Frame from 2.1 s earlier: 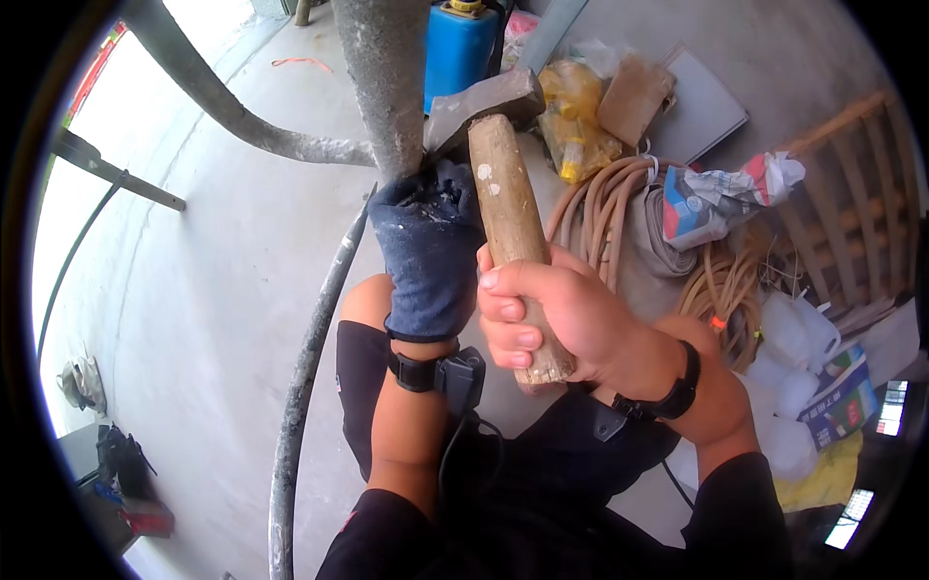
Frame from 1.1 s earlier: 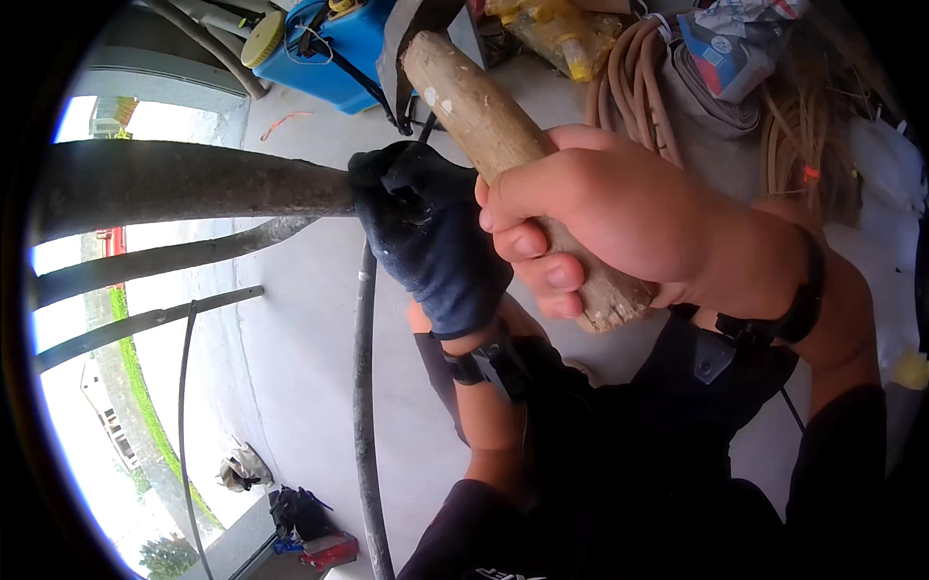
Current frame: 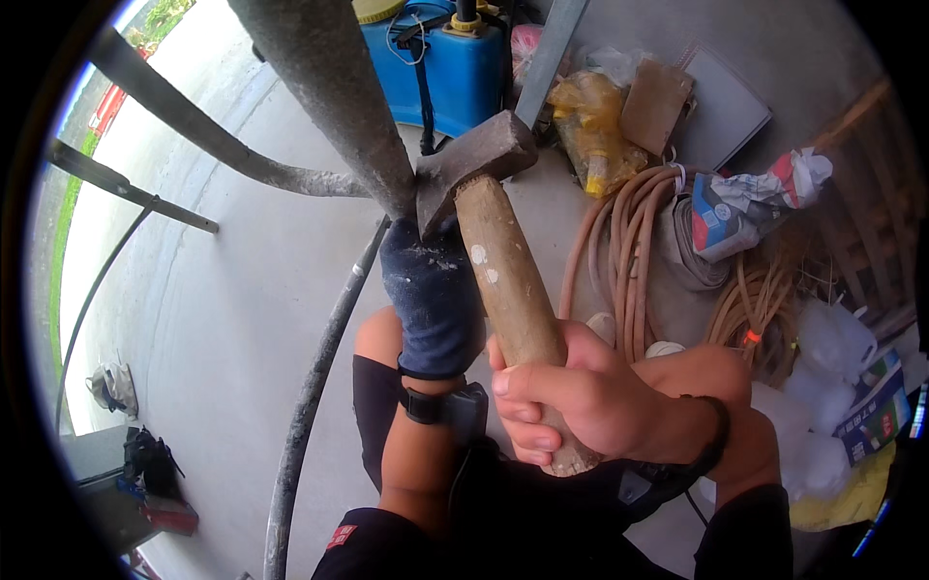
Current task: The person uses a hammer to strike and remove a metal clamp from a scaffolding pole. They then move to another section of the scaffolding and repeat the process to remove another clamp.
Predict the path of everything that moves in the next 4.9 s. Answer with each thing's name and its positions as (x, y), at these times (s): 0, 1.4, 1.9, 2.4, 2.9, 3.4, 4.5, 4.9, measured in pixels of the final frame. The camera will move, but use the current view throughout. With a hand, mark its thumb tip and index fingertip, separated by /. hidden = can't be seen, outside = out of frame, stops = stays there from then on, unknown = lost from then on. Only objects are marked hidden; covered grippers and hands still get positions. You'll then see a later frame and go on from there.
wooden-handled hatchet hammer: (502, 261) (481, 255) (484, 255) (489, 270) (495, 286) (502, 285) (485, 227) (471, 229)
left hand: (463, 227)/(453, 220) (471, 224)/(462, 207) (475, 222)/(454, 225) (466, 195)/(443, 180) (472, 194)/(460, 185) (478, 208)/(451, 202) (471, 215)/(458, 209) (477, 233)/(469, 223)
right hand: (496, 385)/(496, 370) (477, 352)/(483, 335) (478, 357)/(487, 342) (480, 378)/(481, 360) (483, 387)/(491, 373) (502, 385)/(511, 373) (471, 314)/(479, 301) (463, 299)/(471, 290)

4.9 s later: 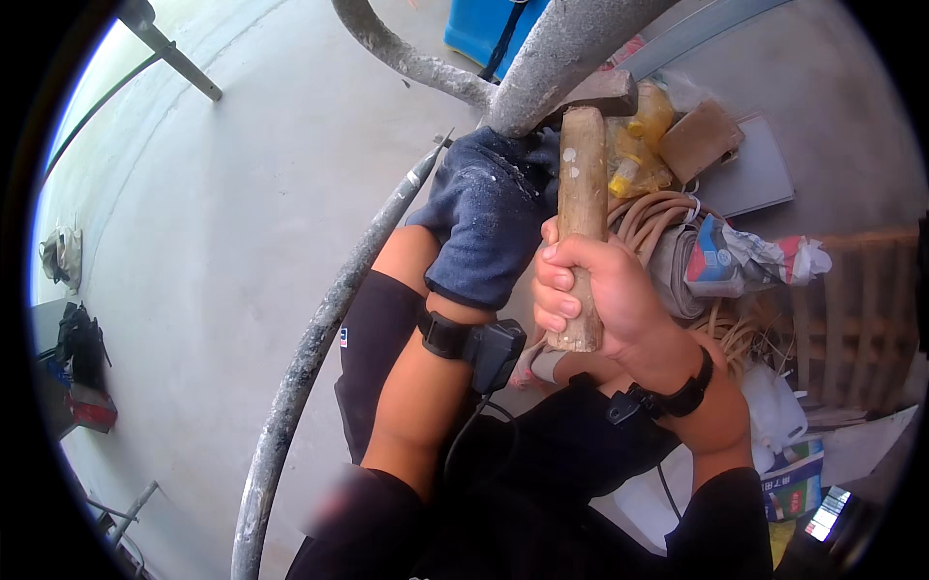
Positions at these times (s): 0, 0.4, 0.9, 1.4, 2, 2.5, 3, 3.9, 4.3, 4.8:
wooden-handled hatchet hammer: (584, 186) (630, 187) (623, 201) (643, 179) (616, 180) (572, 194) (591, 192) (593, 181) (599, 200) (598, 217)
left hand: (550, 188)/(548, 176) (562, 181)/(545, 182) (521, 226)/(513, 227) (554, 207)/(545, 205) (526, 219)/(520, 218) (513, 226)/(507, 225) (515, 213)/(511, 211) (527, 187)/(523, 185) (541, 183)/(539, 181) (542, 163)/(538, 167)
right hand: (549, 252)/(557, 245) (603, 234)/(607, 236) (559, 256)/(579, 274) (585, 227)/(605, 245) (558, 250)/(569, 258) (515, 286)/(525, 299) (539, 288)/(547, 291) (542, 275)/(554, 280) (545, 283)/(552, 290) (554, 309)/(558, 305)

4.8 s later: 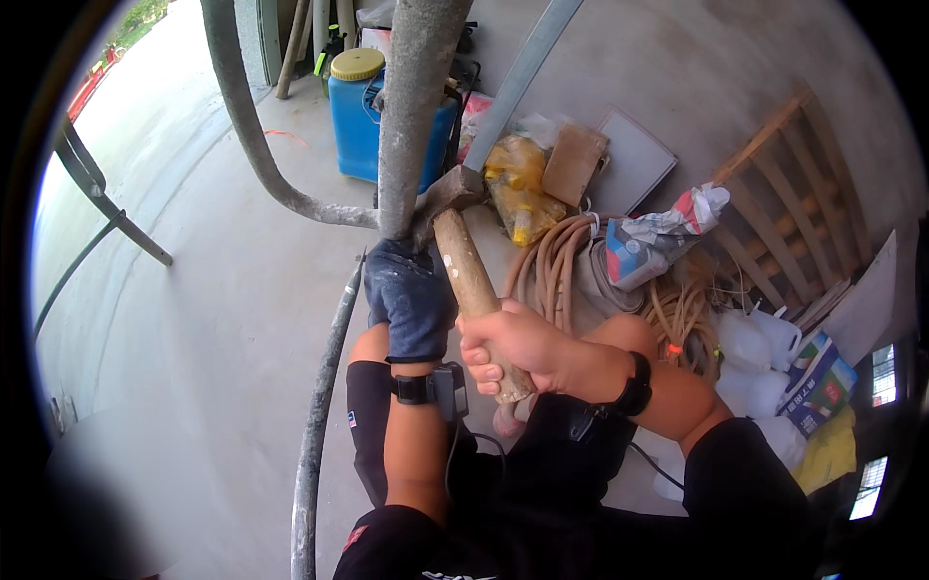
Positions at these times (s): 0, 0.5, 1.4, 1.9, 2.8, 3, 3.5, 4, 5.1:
wooden-handled hatchet hammer: (463, 267) (457, 258) (497, 194) (451, 176) (418, 202) (424, 203) (431, 226) (429, 230) (478, 163)
left hand: (430, 247)/(428, 251) (427, 256)/(422, 251) (465, 229)/(464, 229) (420, 235)/(410, 234) (456, 215)/(438, 215) (440, 217)/(429, 216) (418, 239)/(415, 228) (419, 240)/(431, 231) (416, 238)/(428, 233)
right hand: (460, 334)/(464, 332) (461, 334)/(461, 329) (482, 225)/(492, 227) (450, 206)/(455, 206) (427, 232)/(432, 233) (438, 236)/(443, 237) (448, 254)/(453, 252) (445, 255)/(449, 255) (458, 177)/(459, 173)

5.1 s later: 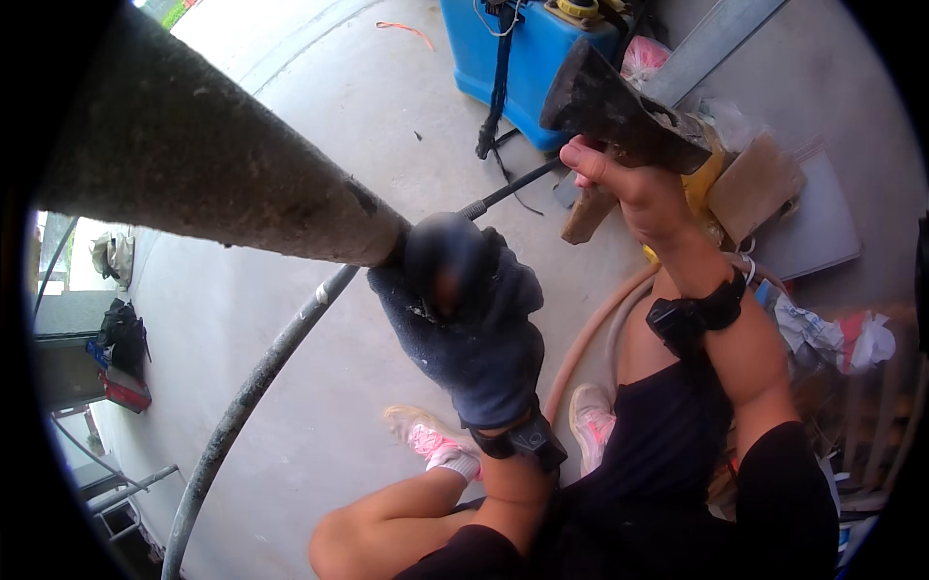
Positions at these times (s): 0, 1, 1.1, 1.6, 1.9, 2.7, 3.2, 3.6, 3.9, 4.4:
wooden-handled hatchet hammer: (615, 142) (474, 194) (470, 195) (459, 187) (465, 211) (478, 197) (497, 177) (492, 196) (507, 173) (507, 180)
left hand: (422, 261)/(450, 257) (485, 283)/(462, 252) (483, 281)/(460, 254) (492, 272)/(469, 253) (497, 275)/(470, 254) (493, 284)/(468, 255) (486, 260)/(463, 246) (470, 257)/(449, 248) (468, 256)/(439, 246) (463, 255)/(430, 240)
right hand: (569, 155)/(576, 147) (454, 236)/(432, 198) (457, 238)/(431, 197) (445, 236)/(458, 237) (447, 236)/(436, 217) (460, 235)/(447, 216) (468, 218)/(452, 194) (469, 230)/(446, 203) (480, 220)/(459, 184) (475, 224)/(457, 203)

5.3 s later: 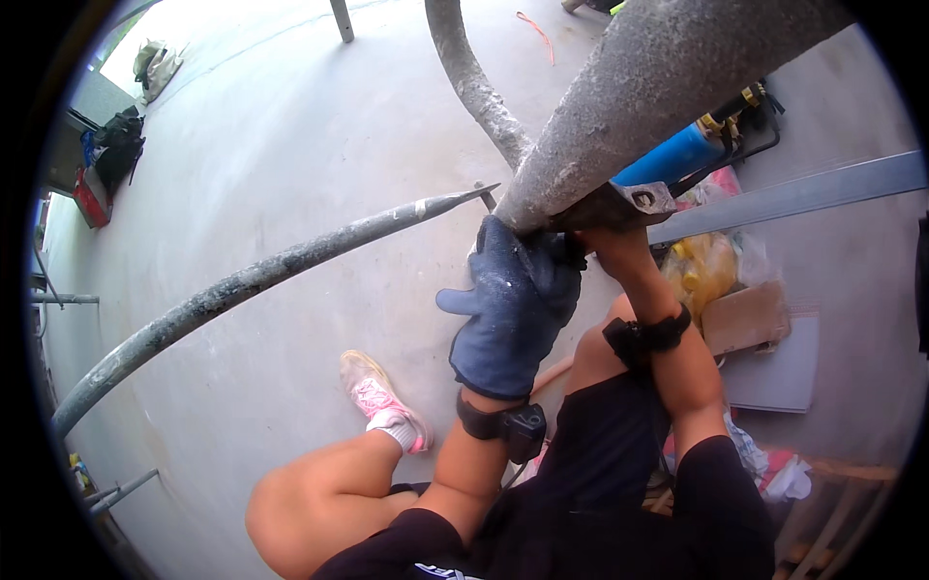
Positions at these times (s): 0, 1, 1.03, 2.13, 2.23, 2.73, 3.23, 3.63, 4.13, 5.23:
wooden-handled hatchet hammer: (610, 212) (612, 205) (611, 208) (650, 207) (650, 204) (639, 220) (630, 213) (623, 208) (646, 198) (627, 206)
left hand: (555, 247)/(537, 240) (553, 249)/(530, 236) (553, 249)/(531, 235) (559, 272)/(532, 231) (559, 268)/(542, 231) (557, 267)/(531, 224) (555, 265)/(544, 247) (575, 283)/(582, 258) (568, 242)/(555, 208) (598, 268)/(561, 211)
right hand: (574, 226)/(569, 195) (573, 230)/(574, 169) (573, 229)/(573, 172) (592, 233)/(587, 208) (599, 225)/(586, 213) (596, 227)/(577, 195) (577, 221)/(572, 186) (587, 229)/(580, 204) (616, 209)/(606, 222) (598, 217)/(597, 220)

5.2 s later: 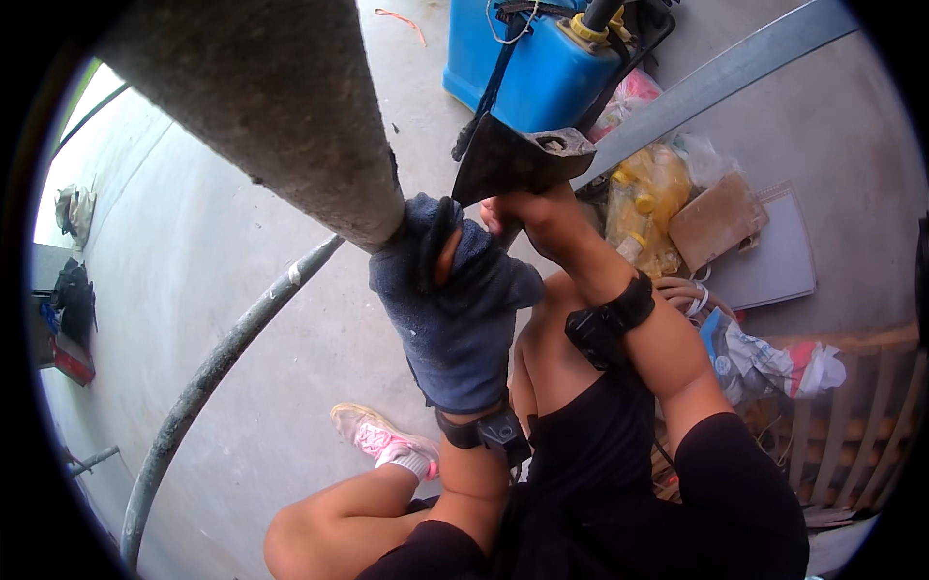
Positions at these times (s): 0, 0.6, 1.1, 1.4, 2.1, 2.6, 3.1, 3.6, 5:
wooden-handled hatchet hammer: (517, 171) (501, 167) (496, 173) (497, 183) (505, 164) (491, 157) (492, 184) (505, 177) (459, 184)
left hand: (499, 259)/(429, 217) (491, 261)/(393, 217) (496, 264)/(426, 232) (481, 261)/(417, 234) (500, 232)/(443, 219) (503, 229)/(463, 213) (482, 251)/(452, 242) (507, 290)/(498, 286) (469, 304)/(466, 276)
right hand: (488, 196)/(490, 199) (472, 200)/(473, 197) (468, 207)/(467, 205) (470, 218)/(463, 198) (484, 196)/(485, 202) (466, 183)/(470, 193) (468, 211)/(467, 175) (478, 203)/(479, 201) (433, 220)/(427, 207)

